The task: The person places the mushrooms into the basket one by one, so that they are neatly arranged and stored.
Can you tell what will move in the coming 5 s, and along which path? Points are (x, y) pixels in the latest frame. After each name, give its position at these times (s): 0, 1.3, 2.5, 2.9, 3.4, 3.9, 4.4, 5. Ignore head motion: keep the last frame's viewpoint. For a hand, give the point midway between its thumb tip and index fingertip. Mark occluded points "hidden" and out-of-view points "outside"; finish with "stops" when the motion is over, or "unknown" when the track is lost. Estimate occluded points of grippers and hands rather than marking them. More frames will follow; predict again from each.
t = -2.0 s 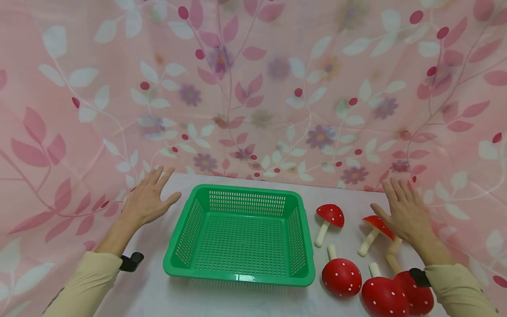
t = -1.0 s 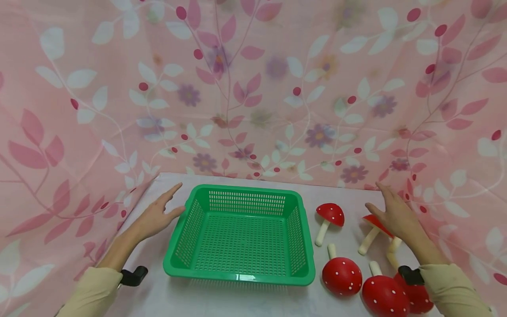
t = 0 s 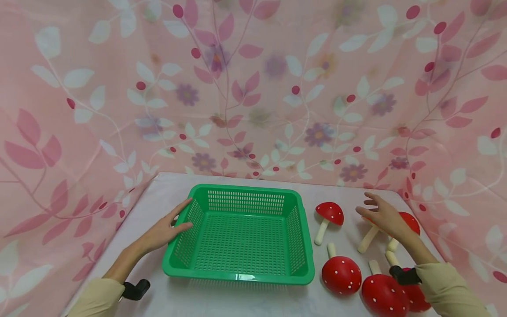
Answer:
red-capped toy mushroom: (328, 217) (328, 217) (328, 217) (328, 217) (327, 214) (325, 210) stops
right hand: (360, 203) (344, 225) (326, 234) (323, 233) (325, 232) (327, 229) stops

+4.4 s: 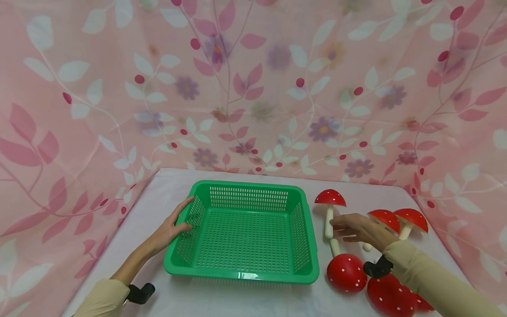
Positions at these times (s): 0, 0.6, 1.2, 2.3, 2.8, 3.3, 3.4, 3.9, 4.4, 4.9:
red-capped toy mushroom: (330, 203) (329, 203) (326, 196) (299, 188) (276, 194) (254, 198) (251, 199) (239, 198) (228, 200) (222, 206)
right hand: (331, 224) (328, 225) (325, 219) (298, 210) (275, 216) (252, 220) (248, 221) (235, 219) (223, 221) (216, 229)

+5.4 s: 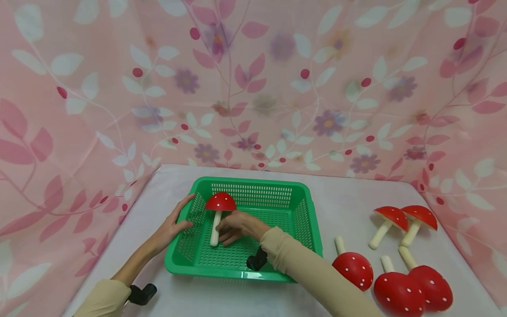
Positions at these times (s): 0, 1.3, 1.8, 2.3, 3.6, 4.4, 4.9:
right hand: (213, 232) (216, 232) (227, 223) (245, 214) (334, 217) (347, 246) (346, 251)

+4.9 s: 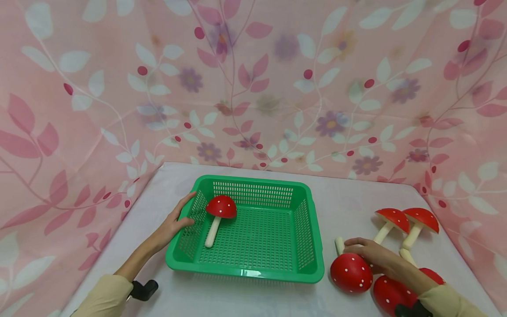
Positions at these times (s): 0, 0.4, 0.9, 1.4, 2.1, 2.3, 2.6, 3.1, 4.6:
red-capped toy mushroom: (349, 269) (348, 267) (348, 268) (348, 263) (348, 247) (348, 242) (348, 234) (336, 224) (257, 222)
right hand: (346, 252) (346, 253) (345, 253) (345, 247) (345, 232) (345, 226) (345, 217) (331, 208) (254, 209)

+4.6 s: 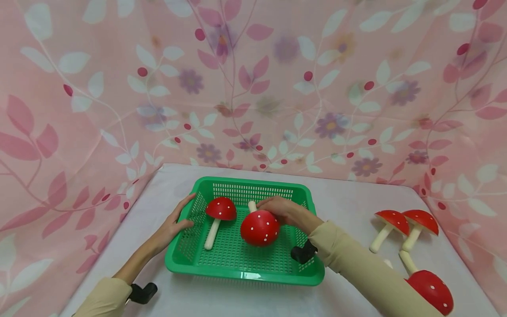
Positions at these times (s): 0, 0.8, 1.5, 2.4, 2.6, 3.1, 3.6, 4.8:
red-capped toy mushroom: (259, 225) (242, 241) (228, 246) (216, 247) stops
right hand: (254, 211) (235, 231) (225, 234) (217, 234) (217, 234) (218, 234) (215, 234) (229, 227)

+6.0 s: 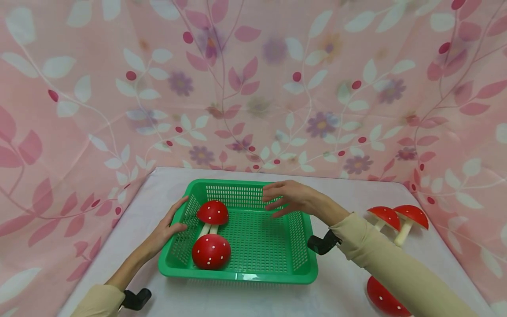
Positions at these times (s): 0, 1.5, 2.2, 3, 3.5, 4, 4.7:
orange-red-capped toy mushroom: (382, 221) (382, 221) (382, 221) (382, 221) (379, 219) (371, 216) (371, 214)
right hand: (261, 193) (356, 186) (369, 216) (384, 232) (372, 236) (368, 235) (367, 233)

